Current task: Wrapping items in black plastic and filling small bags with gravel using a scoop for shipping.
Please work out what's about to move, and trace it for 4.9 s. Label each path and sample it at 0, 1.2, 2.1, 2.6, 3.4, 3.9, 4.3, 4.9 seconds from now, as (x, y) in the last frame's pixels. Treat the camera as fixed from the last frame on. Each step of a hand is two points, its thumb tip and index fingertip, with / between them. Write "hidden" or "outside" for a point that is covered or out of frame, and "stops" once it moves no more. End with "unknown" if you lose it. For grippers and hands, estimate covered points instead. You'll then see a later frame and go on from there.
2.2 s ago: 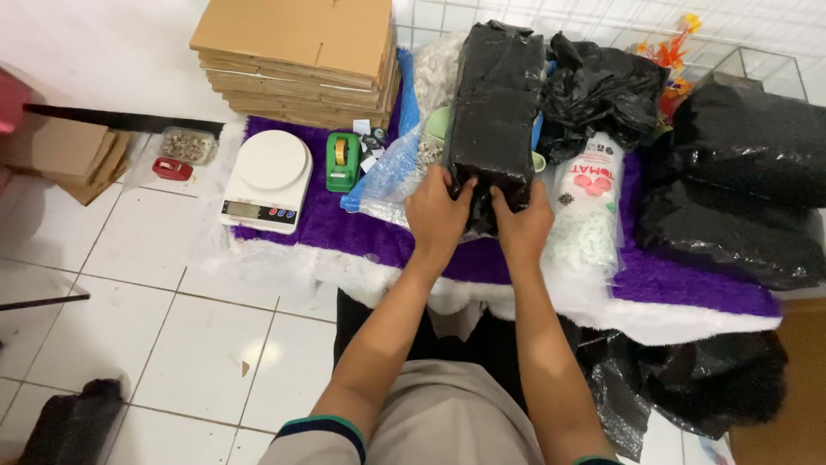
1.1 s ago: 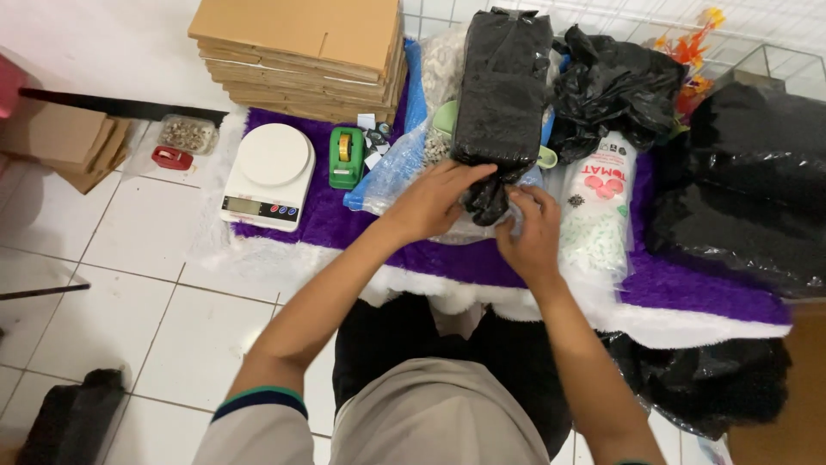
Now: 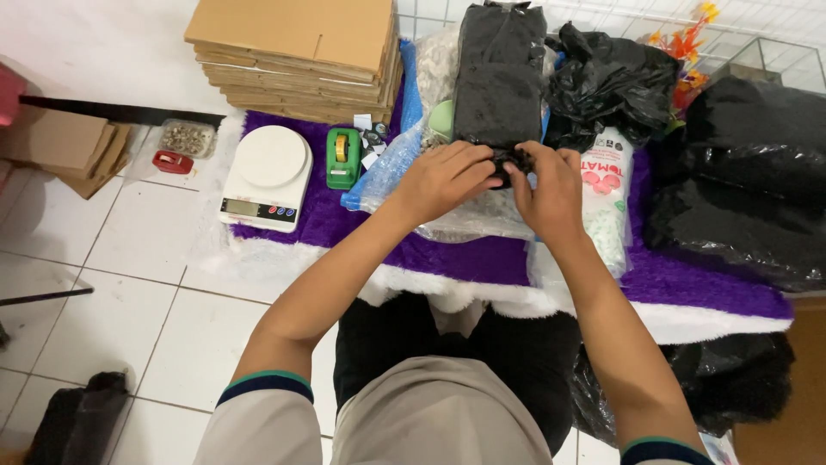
left hand: (496, 175)/(496, 161) (497, 146)/(491, 147) (488, 134)/(484, 140) (481, 132)/(482, 135) (483, 137)/(481, 138) (479, 134)/(478, 138) (452, 136)/(448, 121) (337, 175)/(329, 178)
right hand: (509, 164)/(518, 148) (510, 161)/(514, 139) (508, 150)/(509, 148) (510, 138)/(514, 143) (506, 134)/(511, 136) (483, 170)/(484, 151) (476, 166)/(481, 142) (488, 165)/(480, 143)

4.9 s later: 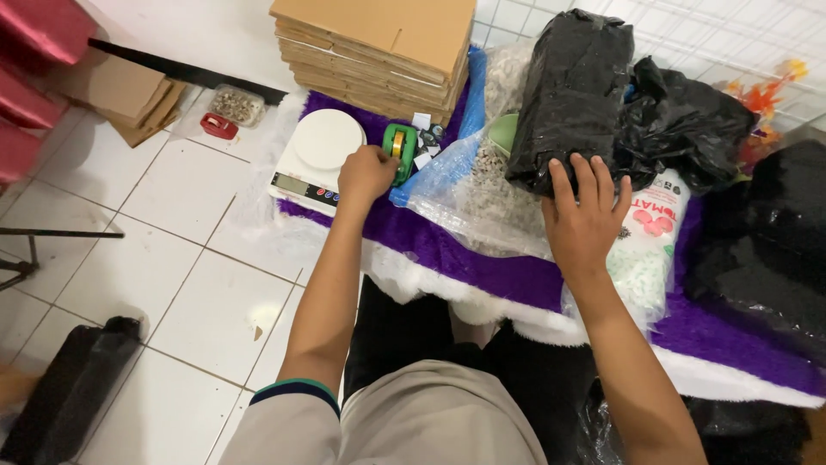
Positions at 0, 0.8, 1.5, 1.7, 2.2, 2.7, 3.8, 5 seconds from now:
strip of clear tape: hidden hidden hidden hidden hidden (381, 156) (567, 176) (599, 161)
left hand: (394, 164)/(384, 165) (392, 162)/(391, 162) (391, 172)/(390, 162) (394, 176)/(370, 143) (387, 178)/(376, 152) (397, 165)/(386, 139) (540, 183)/(535, 141) (557, 146)/(560, 149)
right hand: (553, 182)/(552, 159) (554, 183)/(555, 159) (555, 183)/(554, 159) (557, 185)/(555, 159) (555, 187)/(556, 160) (553, 182)/(556, 159) (587, 176)/(584, 179) (610, 160)/(610, 159)

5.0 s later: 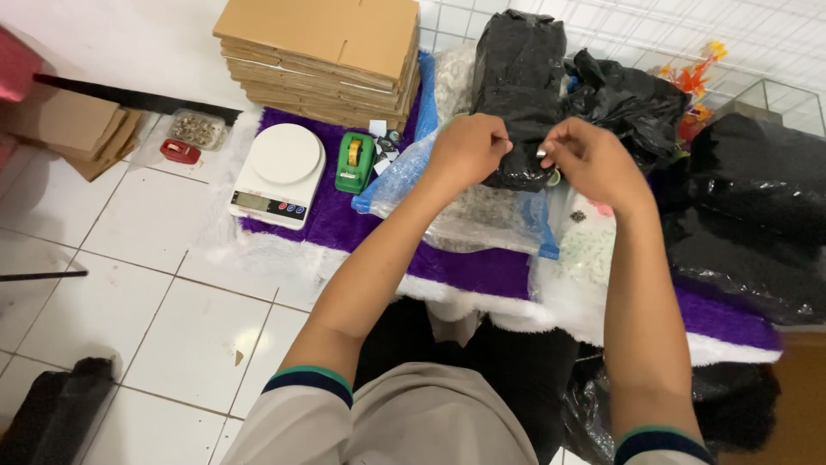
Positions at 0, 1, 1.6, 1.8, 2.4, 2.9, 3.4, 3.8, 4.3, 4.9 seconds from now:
black plastic-wrapped package: (518, 98) (517, 92) (517, 93) (517, 94) (516, 94) (518, 101) (519, 104) (513, 123) (516, 120) (525, 137)
strip of clear tape: (541, 152) (527, 141) (519, 139) (517, 140) (515, 141) hidden hidden hidden hidden hidden
left hand: (500, 142)/(504, 145) (499, 138)/(501, 144) (497, 137)/(500, 147) (498, 139)/(499, 146) (501, 138)/(499, 140) (470, 130)/(453, 132) (533, 199)/(475, 157) (560, 221)/(537, 166) (540, 209)/(529, 136) (494, 161)/(484, 117)
right hand: (550, 151)/(550, 150) (543, 141)/(535, 140) (531, 142)/(529, 142) (530, 144)/(531, 143) (522, 146)/(533, 134) (533, 143)/(563, 131) (557, 209)/(538, 166) (577, 190)/(528, 175) (559, 193)/(532, 181) (544, 161)/(560, 164)

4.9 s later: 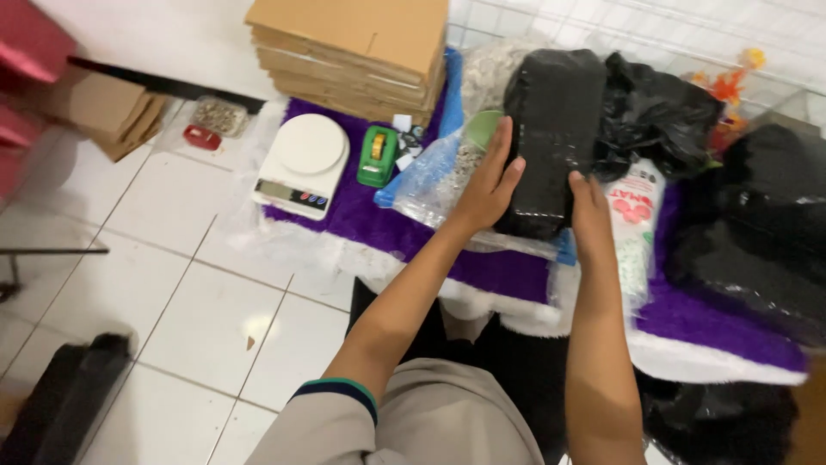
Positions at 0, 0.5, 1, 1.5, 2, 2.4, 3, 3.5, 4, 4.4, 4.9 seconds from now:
strip of clear tape: hidden hidden hidden hidden (372, 181) (423, 166) (504, 189) (517, 205) (515, 203) (545, 206) (572, 174)
left hand: (519, 163)/(510, 119) (363, 171)/(349, 174) (367, 167)/(363, 169) (369, 179)/(367, 179) (370, 187)/(368, 188) (424, 173)/(423, 160) (484, 189)/(501, 178) (514, 211)/(519, 206) (494, 208)/(490, 180) (543, 218)/(543, 203) (529, 207)/(530, 181)
right hand: (569, 165)/(584, 168) (464, 170)/(466, 164) (382, 190)/(385, 172) (384, 185)/(385, 169) (385, 185)/(385, 169) (428, 162)/(417, 155) (513, 187)/(521, 165) (522, 204)/(517, 195) (527, 203)/(529, 200) (553, 199)/(550, 198) (584, 162)/(580, 163)

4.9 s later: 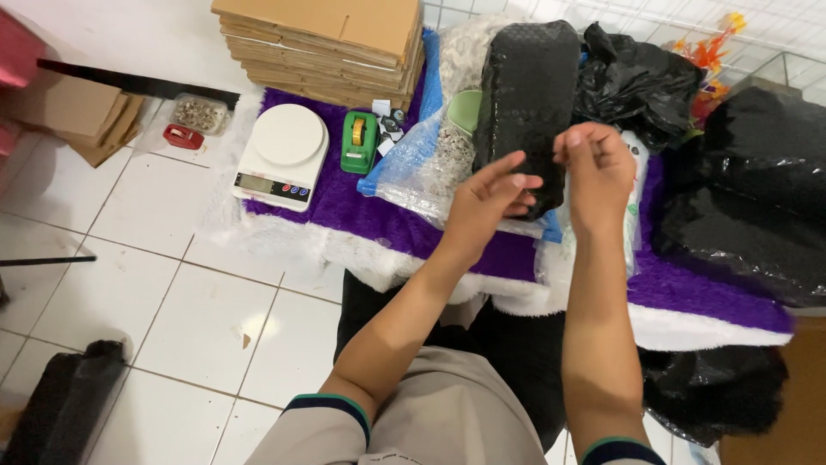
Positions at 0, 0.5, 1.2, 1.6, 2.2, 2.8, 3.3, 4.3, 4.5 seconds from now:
black plastic-wrapped package: (527, 114) (529, 113) (532, 110) (531, 108) (534, 111) (516, 120) (498, 137) (502, 105) (495, 111)
strip of clear tape: (563, 147) (535, 122) (533, 122) hidden hidden hidden hidden hidden hidden
left hand: (518, 183)/(519, 156) (547, 188)/(544, 156) (552, 182)/(545, 154) (552, 182)/(544, 154) (543, 177)/(527, 122) (512, 140)/(491, 118) (496, 136)/(451, 106) (470, 74)/(484, 91) (445, 85)/(481, 87)
right hand: (575, 134)/(571, 135) (544, 127)/(547, 117) (540, 126)/(540, 116) (537, 122)/(562, 83) (580, 95)/(591, 81) (517, 157)/(553, 102) (541, 166)/(578, 119) (501, 237)/(562, 186) (519, 229)/(573, 181)

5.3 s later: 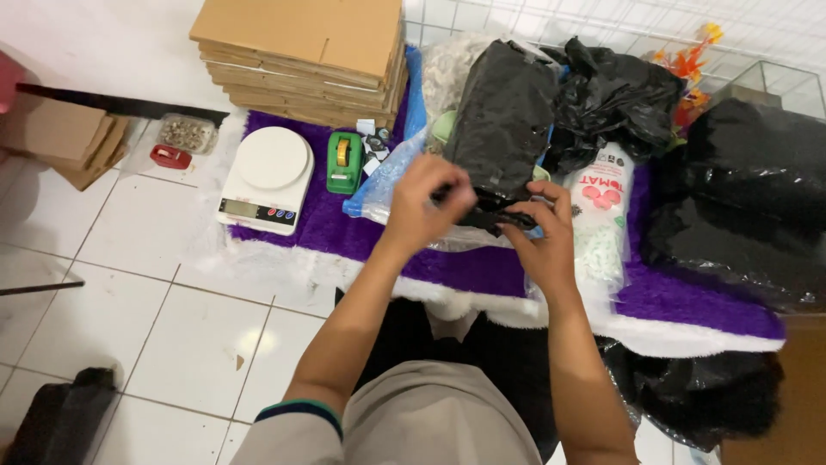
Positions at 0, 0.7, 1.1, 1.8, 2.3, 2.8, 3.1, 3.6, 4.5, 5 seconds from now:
left hand: (475, 192)/(467, 182) (482, 213)/(481, 207) (481, 225)/(482, 212) (482, 219)/(486, 212) (493, 197)/(490, 196) (480, 188)/(473, 191) (490, 244)/(486, 236) (483, 232)/(499, 208) (483, 241)/(498, 216) (482, 243)/(500, 214)
right hand: (503, 219)/(508, 209) (516, 210)/(510, 195) (503, 207)/(503, 195) (498, 191)/(497, 192) (522, 237)/(515, 241) (511, 215)/(510, 216) (505, 216)/(505, 210) (509, 187)/(510, 185) (488, 198)/(490, 201) (495, 196)/(499, 197)

